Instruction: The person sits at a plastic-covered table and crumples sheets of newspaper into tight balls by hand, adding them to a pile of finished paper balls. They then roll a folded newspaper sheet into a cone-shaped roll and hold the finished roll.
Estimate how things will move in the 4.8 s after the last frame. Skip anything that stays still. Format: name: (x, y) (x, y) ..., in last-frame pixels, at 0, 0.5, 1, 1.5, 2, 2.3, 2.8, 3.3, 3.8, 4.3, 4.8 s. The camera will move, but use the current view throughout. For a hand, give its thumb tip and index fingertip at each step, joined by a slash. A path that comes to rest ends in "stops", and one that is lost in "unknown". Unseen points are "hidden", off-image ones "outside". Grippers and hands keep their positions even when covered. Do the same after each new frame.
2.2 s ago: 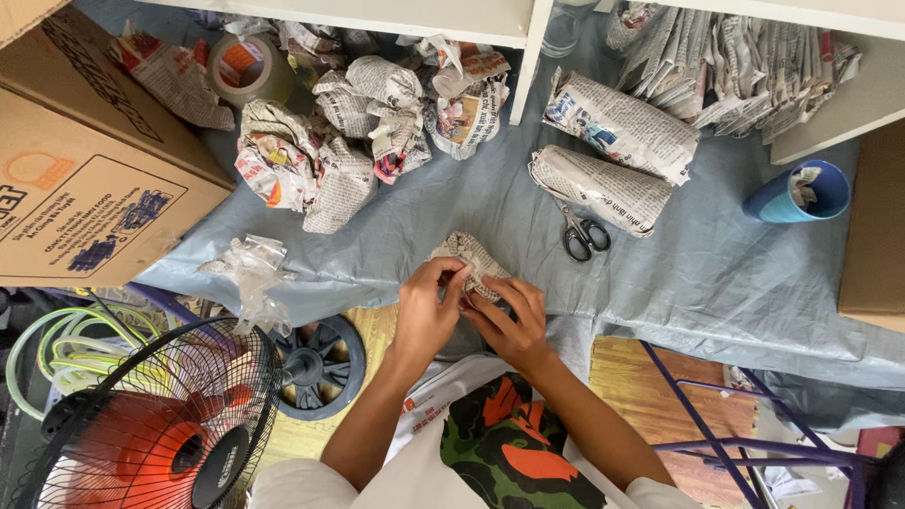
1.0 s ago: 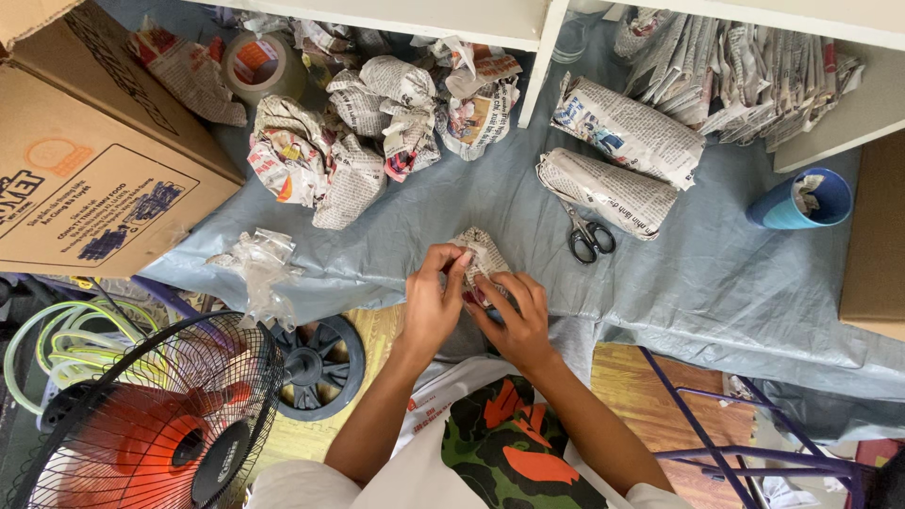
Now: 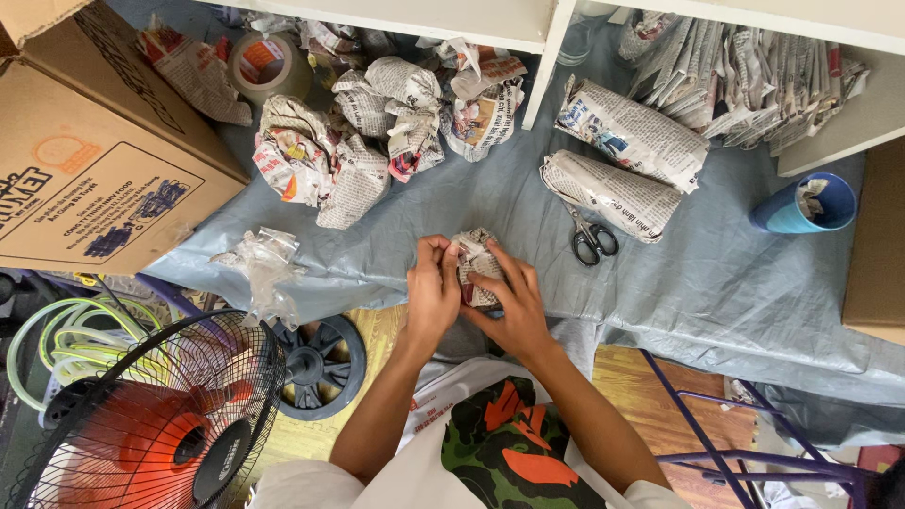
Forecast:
small newspaper-wrapped bundle: (477, 269) (478, 269) (475, 270) (476, 275) (474, 276) (474, 276) (475, 305) (486, 310) (487, 310) (489, 301) (498, 300)
left hand: (453, 247)/(448, 244) (460, 250)/(455, 246) (451, 259)/(447, 255) (465, 290)/(458, 289) (463, 294)/(459, 293) (456, 295)/(451, 293) (473, 281)/(478, 264) (480, 302)/(476, 285) (479, 296)/(470, 290) (471, 292)/(451, 264) (479, 296)/(458, 266)
right hand: (459, 308)/(473, 276) (461, 307)/(478, 275) (459, 308)/(473, 279) (460, 304)/(474, 282) (459, 308)/(477, 287) (459, 312)/(479, 286) (467, 342)/(492, 323) (474, 351)/(500, 327) (475, 351)/(497, 324) (473, 344)/(508, 312) (480, 339)/(516, 308)

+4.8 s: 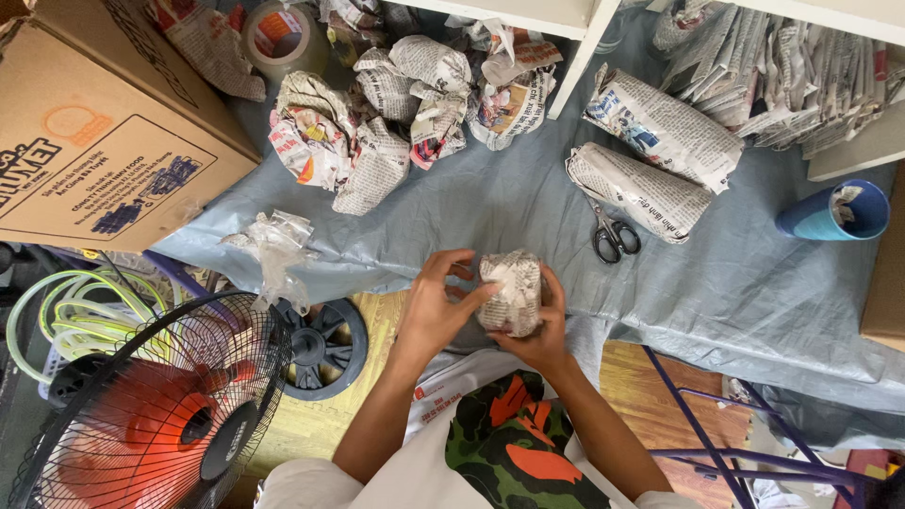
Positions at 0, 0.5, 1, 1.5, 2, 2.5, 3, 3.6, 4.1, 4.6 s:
small newspaper-wrapped bundle: (509, 293) (550, 292) (527, 263) (524, 261) (519, 257) (522, 259) (524, 256) (526, 247) stops
strip of clear tape: hidden hidden hidden hidden hidden hidden (550, 268) (553, 248) stops
left hand: (491, 288)/(470, 256) (524, 322)/(529, 262) (519, 301)/(512, 265) (515, 308)/(498, 272) (512, 300)/(513, 287) (514, 301)/(512, 288) (519, 298)/(512, 285) (525, 290)/(519, 270) stops
right hand: (488, 331)/(527, 301) (590, 308)/(573, 251) (535, 308)/(546, 289) (519, 314)/(525, 277) (512, 307)/(520, 286) (513, 308)/(524, 289) (523, 304)/(525, 294) (531, 286)/(536, 276) (533, 286)/(542, 276) (524, 288)/(532, 280)

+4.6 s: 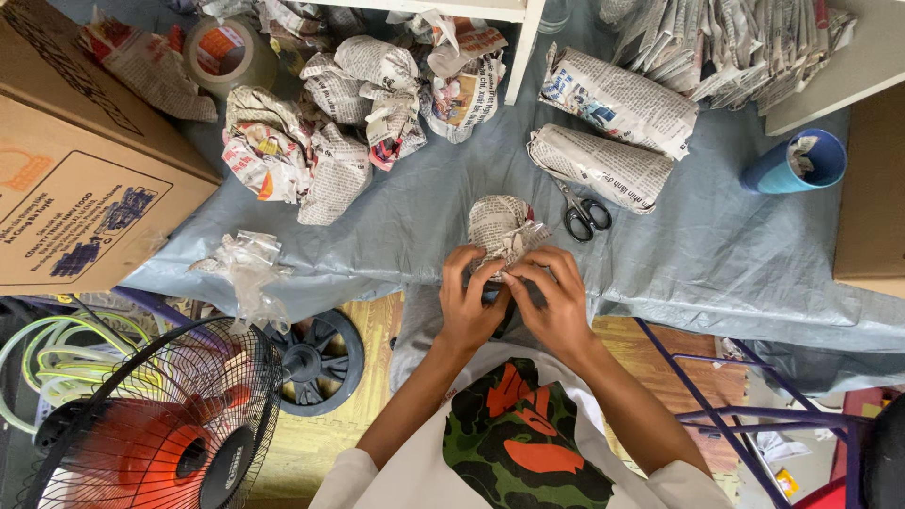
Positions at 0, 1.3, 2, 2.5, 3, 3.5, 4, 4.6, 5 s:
strip of clear tape: (532, 236) (527, 239) (518, 242) (512, 251) stops
left hand: (509, 277)/(499, 261) (500, 279)/(494, 265) (496, 275)/(495, 261) (496, 275)/(493, 265) (497, 282)/(488, 263) (500, 277)/(485, 269) stops
right hand: (506, 277)/(512, 268) (513, 273)/(519, 265) (511, 263)/(514, 255) (512, 262)/(513, 257) (514, 259)/(516, 254) (510, 262)/(510, 255) (515, 260)/(515, 253) (524, 254)/(522, 249) (524, 251)/(523, 247)

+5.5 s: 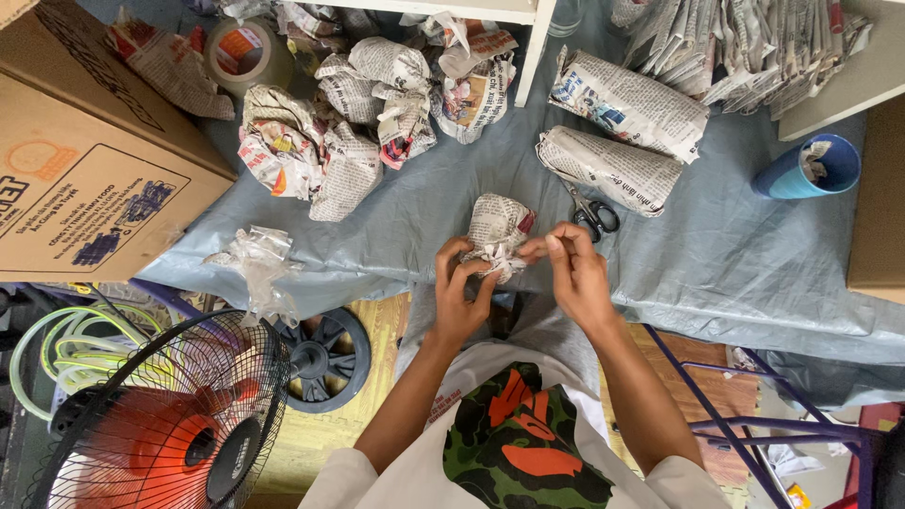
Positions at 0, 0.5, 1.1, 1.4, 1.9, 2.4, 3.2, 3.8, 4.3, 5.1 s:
left hand: (499, 271)/(488, 265) (498, 268)/(492, 258) (498, 268)/(493, 259) (496, 268)/(502, 259) (498, 267)/(505, 254) (497, 268)/(505, 258) (498, 269)/(507, 261) (495, 266)/(503, 258) (503, 274)/(496, 267) (506, 269)/(498, 267)
right hand: (548, 239)/(547, 231) (522, 255)/(520, 245) (527, 249)/(529, 239) (529, 246)/(531, 235) (537, 237)/(541, 228) (541, 233)/(544, 225) (524, 244)/(520, 231) (530, 298)/(517, 229) (523, 266)/(516, 232) (553, 247)/(529, 225)

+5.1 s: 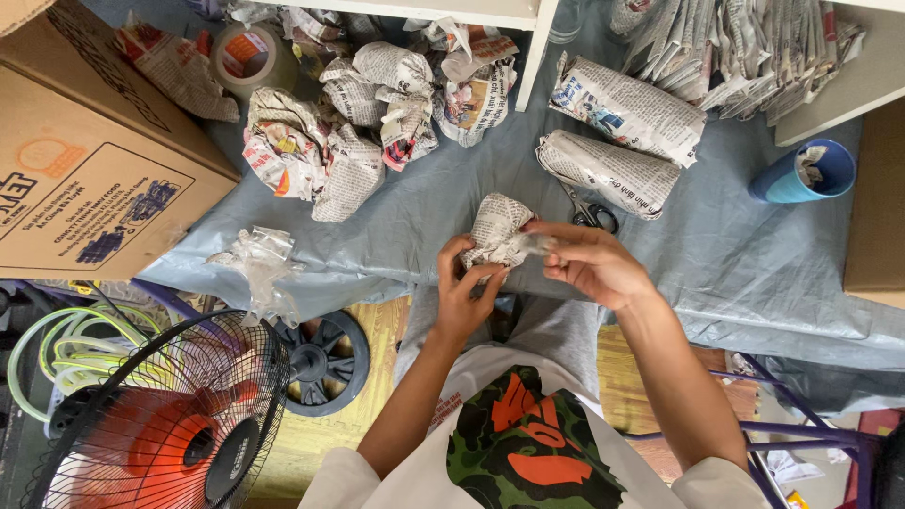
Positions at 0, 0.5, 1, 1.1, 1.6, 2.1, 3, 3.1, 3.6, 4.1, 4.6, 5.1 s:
small newspaper-wrapped bundle: (498, 233) (499, 232) (523, 224) (527, 224) (533, 226) (528, 228) (518, 223) (525, 233) (533, 234) (516, 220) stops
strip of clear tape: (533, 246) (560, 249) (285, 250) (288, 245) (285, 253) (291, 247) (470, 259) (395, 261) (290, 246) (348, 225) (325, 260) (296, 260)
left hand: (506, 272)/(498, 270) (502, 266)/(491, 255) (535, 260)/(510, 220) (540, 258)/(516, 218) (550, 260)/(524, 221) (541, 263)/(516, 222) (514, 262)/(511, 239) (495, 248)/(502, 213) (535, 271)/(521, 225) (434, 274)/(421, 243) (338, 276)/(340, 265) (356, 282)/(361, 274)
right hand: (553, 250)/(529, 228) (563, 264)/(560, 227) (295, 281)/(283, 238) (301, 266)/(294, 223) (297, 272)/(263, 263) (327, 321)/(286, 244) (466, 265)/(477, 254) (390, 270)/(399, 260) (279, 256)/(291, 243) (346, 233)/(351, 225) (324, 257)/(316, 250) (294, 258)/(285, 252)

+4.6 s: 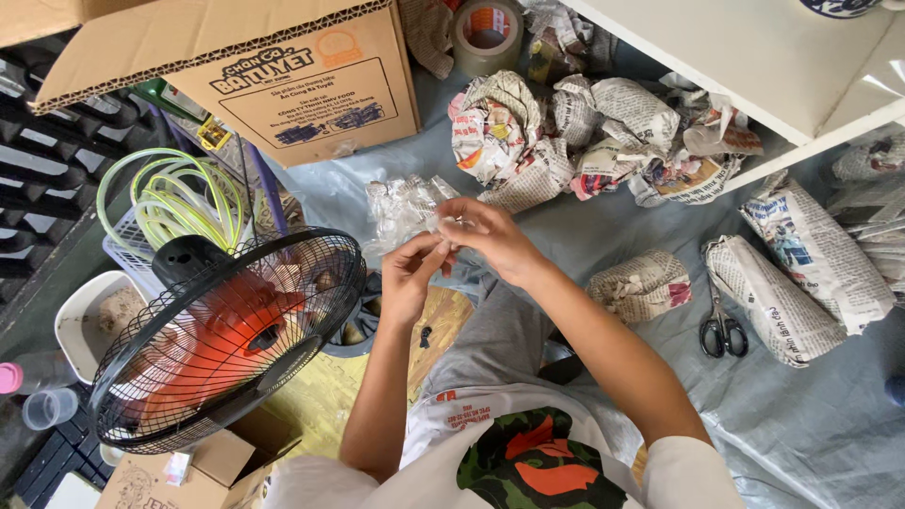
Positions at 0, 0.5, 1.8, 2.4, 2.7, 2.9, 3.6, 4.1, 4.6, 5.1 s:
small newspaper-wrapped bundle: (639, 287) (639, 287) (616, 280) (599, 296) (598, 297) (612, 305) (609, 331) (610, 313) (604, 276) (609, 324)
strip of clear tape: (441, 230) (414, 216) hidden hidden hidden hidden hidden hidden hidden hidden
left hand: (443, 249)/(448, 240) (444, 260)/(450, 254) (580, 316)/(581, 294) (553, 297)/(556, 290) (603, 312)/(625, 256) (602, 332)/(640, 264) (600, 336)/(623, 291) (597, 318)/(601, 253) (604, 308)/(591, 235) (572, 335)/(591, 271)
right hand: (446, 228)/(439, 218) (413, 213)/(409, 204) (636, 284)/(667, 265) (626, 309)/(639, 292) (623, 313)/(638, 289) (619, 334)/(636, 307) (610, 339)/(624, 329) (643, 380)/(652, 379) (645, 346)/(657, 343) (679, 308)/(686, 291)

